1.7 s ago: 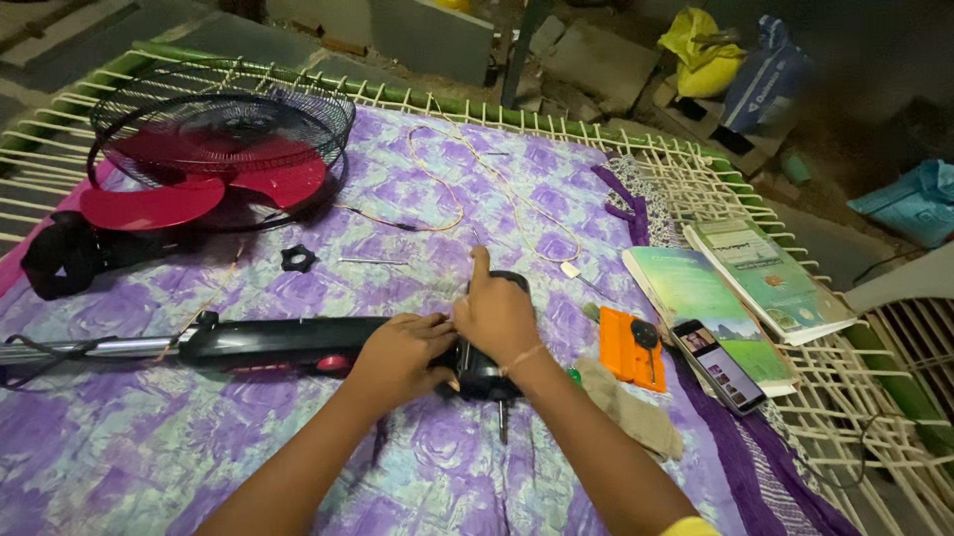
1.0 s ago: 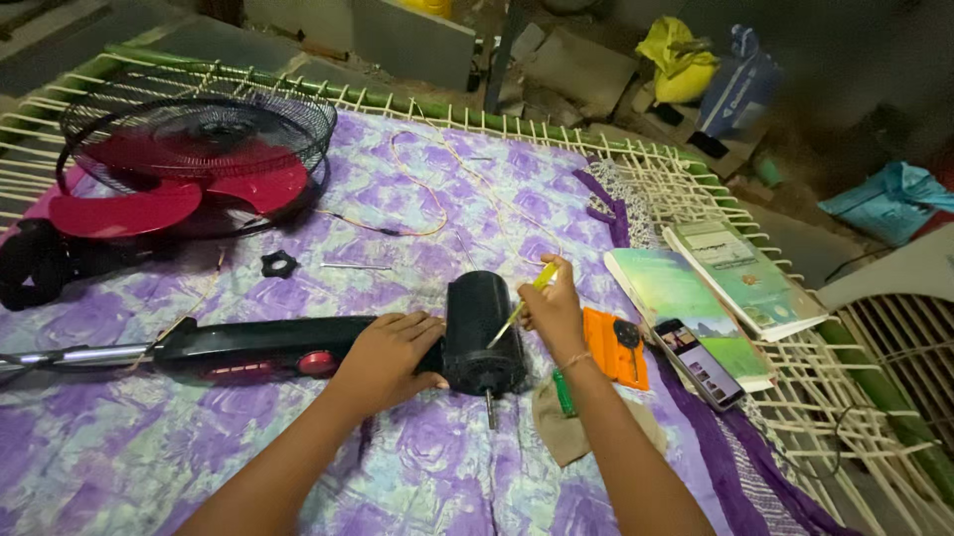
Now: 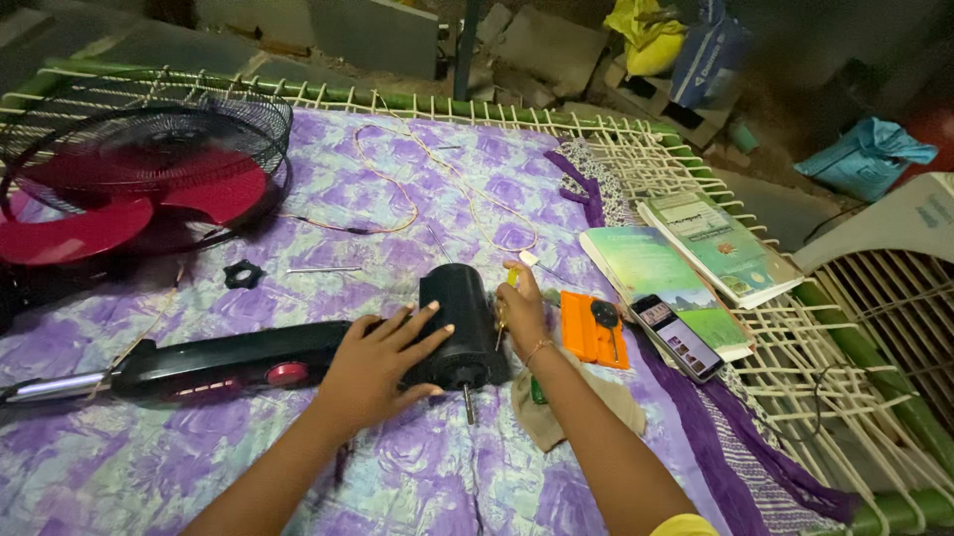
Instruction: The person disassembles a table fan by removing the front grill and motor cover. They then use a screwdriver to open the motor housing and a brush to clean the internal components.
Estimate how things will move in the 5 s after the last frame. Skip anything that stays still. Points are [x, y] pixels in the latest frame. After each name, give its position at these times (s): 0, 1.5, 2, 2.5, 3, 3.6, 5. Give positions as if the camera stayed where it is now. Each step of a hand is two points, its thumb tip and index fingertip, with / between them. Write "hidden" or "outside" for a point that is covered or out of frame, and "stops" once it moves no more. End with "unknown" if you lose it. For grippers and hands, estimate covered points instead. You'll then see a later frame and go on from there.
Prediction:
yellow-handled screwdriver: [507, 301] [534, 315] [523, 309] [515, 306] [501, 312] [552, 340] [468, 286]
left hand: [436, 393]/[450, 327] [451, 376]/[453, 319] [452, 375]/[456, 319] [450, 377]/[455, 320] [452, 379]/[456, 319] [453, 384]/[458, 321] [438, 393]/[431, 321]
right hand: [499, 289]/[503, 264] [528, 306]/[549, 282] [527, 291]/[533, 269] [508, 286]/[514, 269] [499, 298]/[503, 281] [560, 321]/[584, 308] [459, 273]/[468, 236]

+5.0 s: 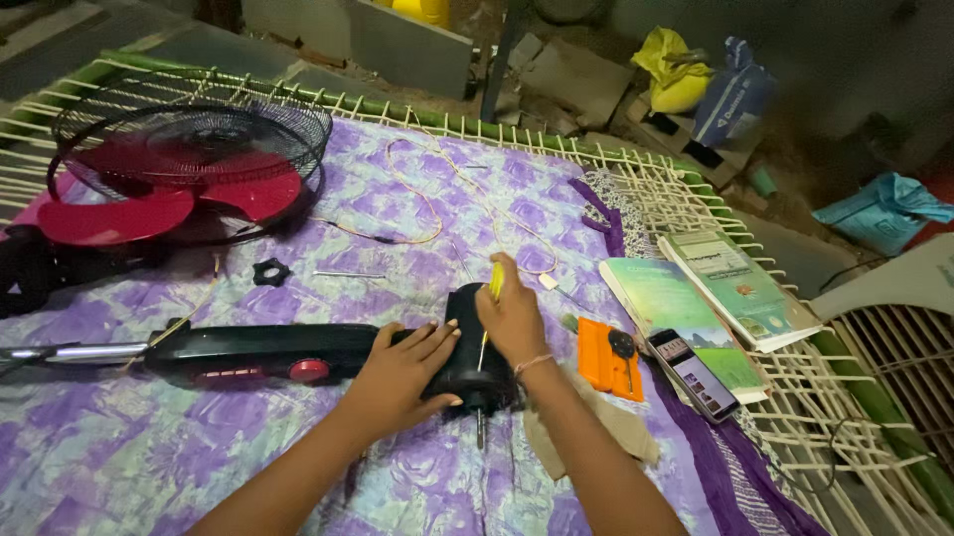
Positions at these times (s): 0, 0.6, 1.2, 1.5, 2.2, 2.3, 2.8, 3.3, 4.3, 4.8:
black fan body with motor housing and red controls: [283, 351] [284, 351] [278, 352] [282, 352] [326, 373] [325, 369] [272, 380] [322, 358] stops
yellow-handled screwdriver: [492, 301] [526, 319] [555, 335] [550, 344] [571, 328] [572, 332] [563, 311] [537, 358] [516, 326] [522, 327]
left hand: [456, 404]/[454, 332] [451, 413]/[453, 333] [400, 386]/[398, 318] [394, 374]/[383, 343] [404, 381]/[378, 358] [401, 365]/[376, 350] [422, 385]/[422, 276] [471, 339]/[440, 266] [456, 336]/[408, 277] [459, 347]/[406, 285]
right hand: [484, 288]/[496, 252] [468, 371]/[486, 377] [562, 315]/[574, 302] [553, 325]/[560, 311] [576, 308]/[585, 288] [574, 307]/[584, 287] [584, 299]/[584, 297] [539, 359]/[529, 334] [506, 333]/[507, 317] [512, 334]/[512, 319]

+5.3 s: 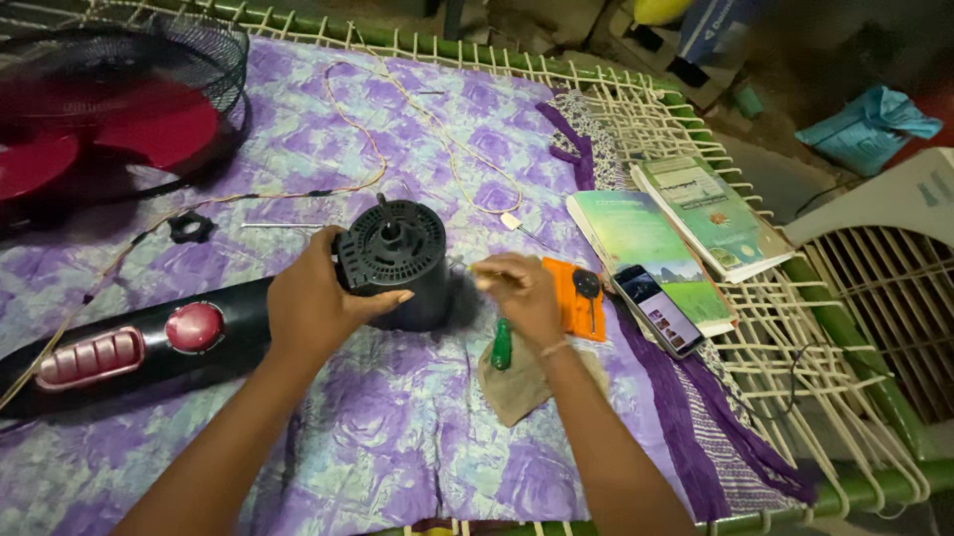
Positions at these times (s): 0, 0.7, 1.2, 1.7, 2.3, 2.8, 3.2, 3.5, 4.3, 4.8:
yellow-handled screwdriver: [484, 277] [466, 281] [471, 276] [476, 273] [471, 270] [468, 266] [471, 267] [485, 262] [480, 271] [482, 279]
left hand: [406, 300]/[338, 236] [413, 304]/[340, 233] [418, 305]/[343, 246] [422, 307]/[348, 247] [423, 311]/[353, 241] [421, 311]/[350, 243] [428, 317]/[351, 232] [428, 323]/[332, 212] [423, 318]/[332, 213] [420, 304]/[342, 223]
right hand: [481, 282]/[475, 268] [466, 291]/[466, 275] [493, 292]/[475, 277] [506, 290]/[481, 277] [475, 276]/[470, 260] [469, 273]/[468, 268] [466, 273]/[467, 269] [485, 268]/[484, 262] [481, 278]/[479, 269] [488, 288]/[484, 278]

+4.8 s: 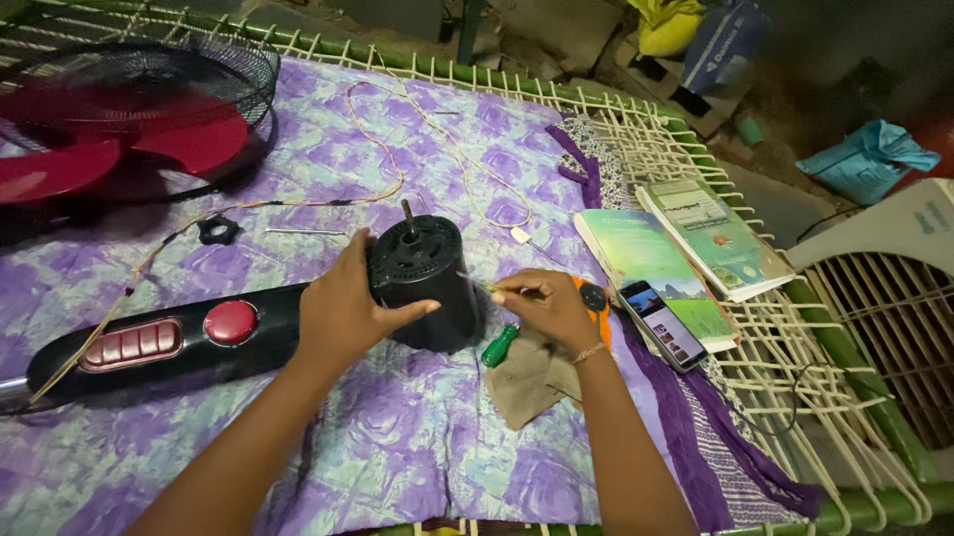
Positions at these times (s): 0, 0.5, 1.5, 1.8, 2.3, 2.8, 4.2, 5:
yellow-handled screwdriver: [493, 289] [493, 289] [489, 288] [477, 293] [488, 287] [501, 277] [449, 317] [426, 320]
left hand: [434, 310]/[362, 231] [431, 315]/[368, 247] [430, 314]/[369, 251] [429, 318]/[366, 251] [432, 314]/[363, 243] [436, 324]/[370, 244] [417, 311]/[369, 242] [406, 320]/[366, 253]
right hand: [499, 298]/[496, 288] [493, 298]/[496, 289] [483, 295]/[487, 287] [474, 296]/[480, 295] [480, 283]/[490, 281] [502, 277]/[508, 275] [451, 333]/[463, 325] [429, 335]/[442, 334]

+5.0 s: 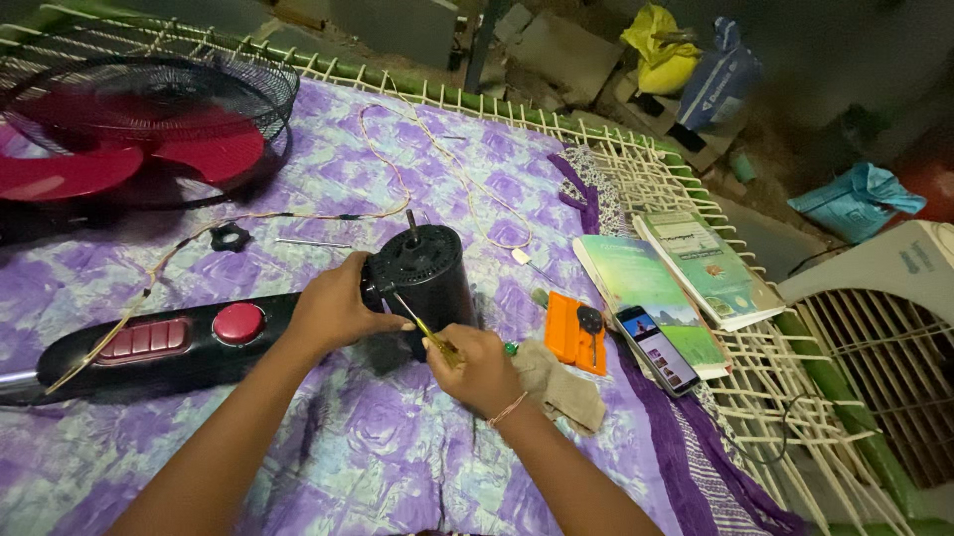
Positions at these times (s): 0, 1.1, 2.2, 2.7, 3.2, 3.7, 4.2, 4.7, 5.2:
black fan body with motor housing and red controls: [271, 322] [266, 324] [259, 326] [267, 342] [281, 333] [284, 342] [289, 335] [274, 327] [278, 314]
yellow-handled screwdriver: [426, 331] [408, 314] [463, 301] [496, 291] [503, 286] [493, 296] [507, 295] [485, 308] [479, 314]
left hand: [407, 330]/[371, 265] [400, 316]/[362, 263] [401, 314]/[361, 255] [425, 341]/[383, 279] [419, 351]/[406, 279] [425, 368]/[416, 266] [427, 354]/[419, 273] [413, 369]/[417, 273] [400, 387]/[425, 267]
right hand: [429, 345]/[442, 345] [406, 327]/[418, 334] [469, 322]/[474, 329] [501, 288]/[490, 299] [489, 302]/[485, 282] [475, 306]/[470, 291] [474, 309]/[471, 294] [470, 327]/[478, 337] [465, 337]/[475, 326]

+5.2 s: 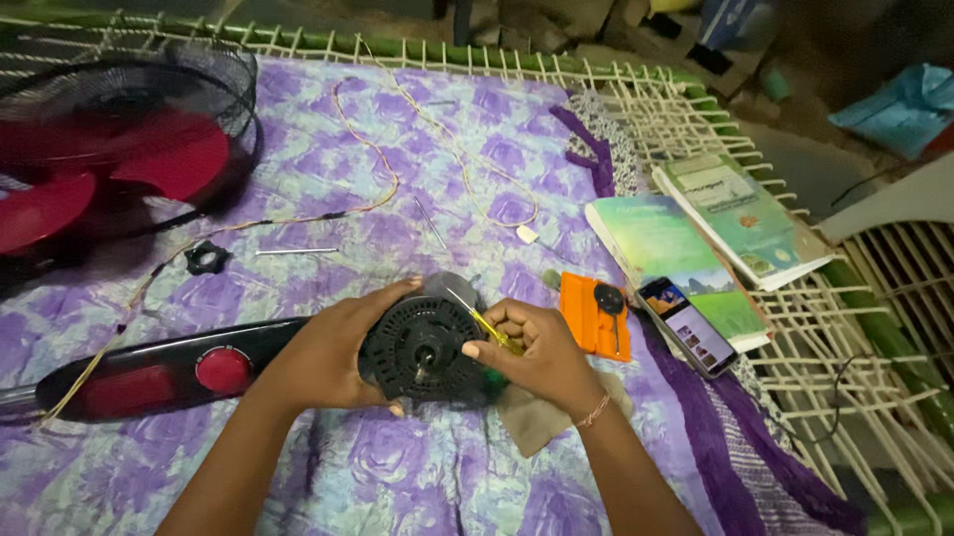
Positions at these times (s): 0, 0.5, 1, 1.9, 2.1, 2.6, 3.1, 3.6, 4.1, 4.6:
left hand: [402, 416]/[414, 279] [394, 420]/[416, 279] [394, 423]/[412, 282] [392, 434]/[402, 285] [379, 437]/[387, 271] [315, 353]/[375, 259] [321, 345]/[376, 277] [321, 340]/[378, 281] [328, 338]/[378, 280] [329, 337]/[378, 281]
right hand: [469, 350]/[480, 334] [471, 357]/[480, 325] [472, 374]/[490, 347] [466, 374]/[462, 349] [463, 359]/[454, 309] [462, 353]/[456, 288] [461, 349]/[457, 287] [463, 343]/[457, 286] stops

